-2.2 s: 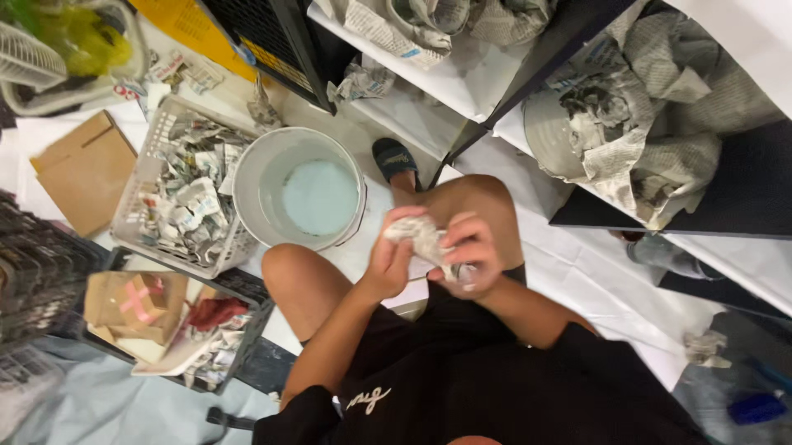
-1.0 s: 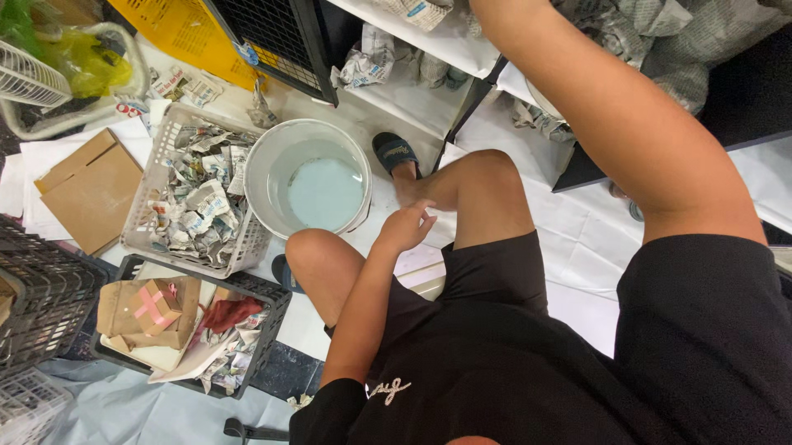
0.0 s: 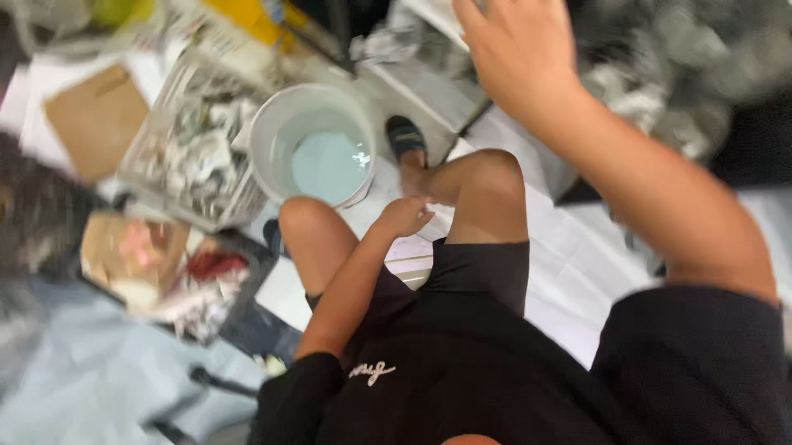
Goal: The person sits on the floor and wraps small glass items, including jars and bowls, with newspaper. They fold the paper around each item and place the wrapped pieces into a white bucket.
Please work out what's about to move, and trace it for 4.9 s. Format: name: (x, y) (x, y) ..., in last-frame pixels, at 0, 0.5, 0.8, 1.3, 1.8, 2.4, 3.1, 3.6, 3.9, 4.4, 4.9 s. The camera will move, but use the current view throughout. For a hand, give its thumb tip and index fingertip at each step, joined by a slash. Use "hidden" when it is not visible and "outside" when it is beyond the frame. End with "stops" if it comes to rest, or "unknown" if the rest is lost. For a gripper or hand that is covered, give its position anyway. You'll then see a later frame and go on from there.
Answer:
newspaper sheet with blue lettering: hidden hidden hidden (189, 150) (208, 146) (307, 154) (340, 139) (315, 164) (315, 161) (329, 150) (333, 156)
left hand: (433, 215)/(434, 202) (406, 209)/(411, 199) (375, 208)/(374, 202) (238, 133)/(223, 123) (200, 138)/(199, 136) (304, 177)/(278, 161) (311, 165)/(317, 166) (344, 206)/(334, 196) (346, 207)/(326, 193) (358, 190)/(342, 172) (362, 180)/(356, 174)

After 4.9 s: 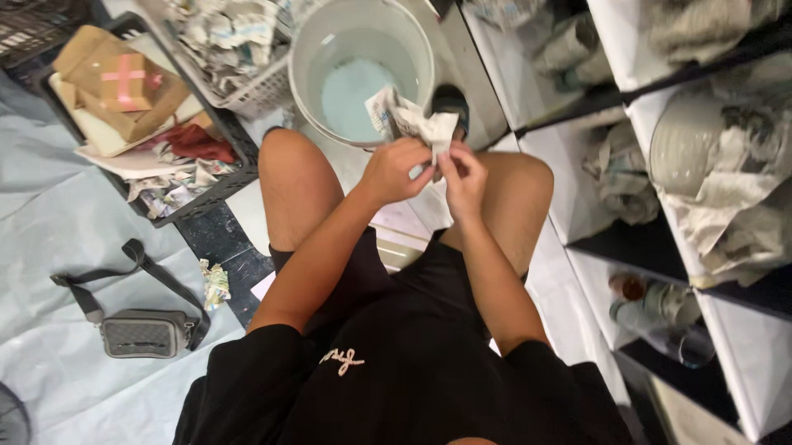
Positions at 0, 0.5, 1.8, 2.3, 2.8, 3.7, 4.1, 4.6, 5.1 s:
newspaper sheet with blue lettering: (415, 126) (427, 112) (528, 269) (521, 255) (534, 268) (539, 269) (538, 268) (539, 255) (464, 224)
small cream ceramic bowl: hidden hidden hidden hidden hidden hidden hidden (622, 301) (514, 215)
left hand: (434, 168)/(432, 160) (421, 142)/(417, 145) (526, 297)/(532, 284) (475, 271)/(459, 257) (517, 288)/(547, 251) (512, 290)/(540, 259) (514, 290)/(541, 259) (510, 290)/(542, 250) (493, 254)/(510, 221)
right hand: (444, 157)/(441, 153) (434, 163)/(434, 152) (545, 286)/(545, 269) (548, 295)/(548, 279) (581, 295)/(574, 285) (630, 261)/(613, 252) (629, 264)/(614, 254) (607, 314)/(594, 297) (520, 233)/(523, 212)

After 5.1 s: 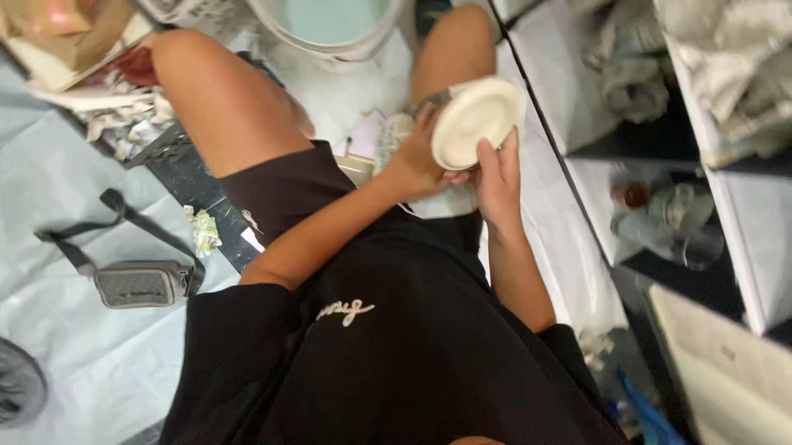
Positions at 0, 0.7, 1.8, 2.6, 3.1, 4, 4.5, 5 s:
newspaper sheet with blue lettering: (421, 142) (392, 143) (425, 137) (403, 156) (420, 151) (420, 150) (430, 142) (428, 139)
small cream ceramic bowl: (476, 124) (426, 139) (432, 138) (428, 150) (426, 157) hidden hidden hidden
left hand: (460, 174)/(474, 132) (368, 107)/(365, 108) (417, 175)/(431, 142) (414, 122)/(427, 105) (422, 136)/(426, 112) (403, 147)/(418, 122) (397, 172)/(418, 135) (413, 150)/(410, 137)
right hand: (485, 142)/(488, 119) (449, 134)/(448, 132) (463, 112)/(464, 106) (414, 183)/(410, 148) (459, 169)/(465, 151) (429, 184)/(426, 141) (427, 160)/(431, 139) (423, 182)/(442, 156)

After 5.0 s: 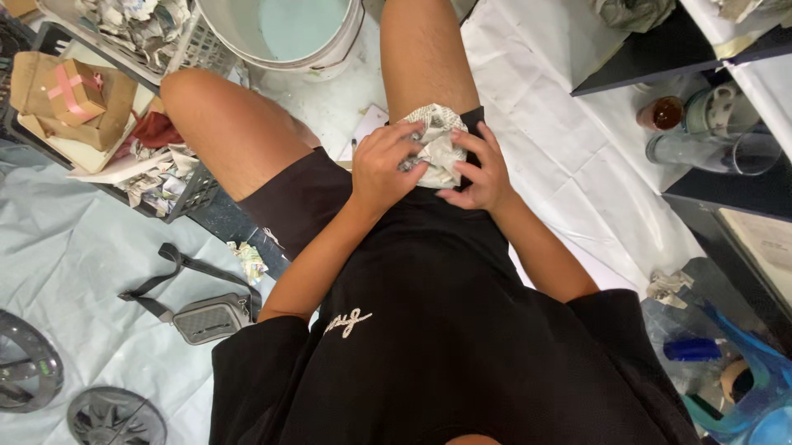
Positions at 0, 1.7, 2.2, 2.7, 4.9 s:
newspaper sheet with blue lettering: (433, 146) hidden outside hidden hidden
left hand: (420, 160)/(414, 149) (458, 150)/(471, 118) (449, 165)/(459, 137) (427, 164)/(435, 140) unknown

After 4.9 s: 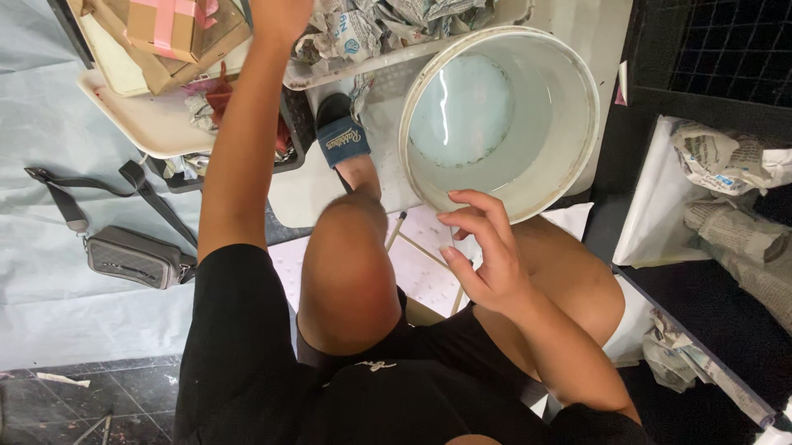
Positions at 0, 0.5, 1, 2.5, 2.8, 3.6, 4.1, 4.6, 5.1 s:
newspaper sheet with black headline and photo: hidden (339, 11) (347, 41) (468, 302) (484, 299) (486, 326) (481, 305) (466, 284) (429, 302)
right hand: (445, 245)/(445, 219) (443, 245)/(444, 212) (442, 260)/(440, 231) (493, 297)/(495, 294) (547, 295)/(539, 290) (555, 316)/(544, 302) (556, 315)/(546, 302) (526, 287)/(538, 280) (477, 304)/(475, 305)

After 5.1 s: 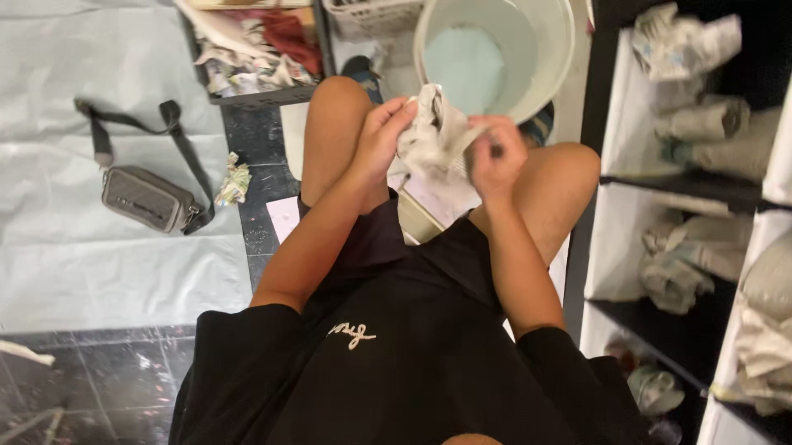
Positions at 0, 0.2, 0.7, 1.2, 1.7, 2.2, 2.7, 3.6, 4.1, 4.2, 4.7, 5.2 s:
newspaper sheet with black headline and photo: (439, 136) (501, 123) (526, 203) (518, 219) (536, 216) (543, 216) (542, 217) (551, 218) (550, 215) (548, 213) (534, 193) (537, 157)
small white ceramic saucer: hidden hidden hidden hidden hidden hidden hidden hidden hidden hidden (586, 297) (531, 178)
left hand: (410, 107)/(424, 112) (427, 102)/(436, 109) (478, 158)/(476, 164) (517, 153)/(511, 148) (536, 243)/(565, 240) (535, 256)/(576, 240) (534, 255)/(571, 239) (540, 254)/(570, 239) (541, 252)/(570, 238) (542, 250)/(572, 236) (530, 213)/(562, 213) (508, 138)/(516, 114)
right hand: (483, 135)/(481, 130) (550, 130)/(542, 120) (594, 225)/(594, 207) (559, 275)/(556, 271) (535, 267)/(525, 280) (664, 380)/(659, 376) outside (627, 285)/(624, 281) (634, 296)/(631, 288) (633, 301)/(631, 290) (569, 311)/(568, 298) (547, 202)/(540, 208)

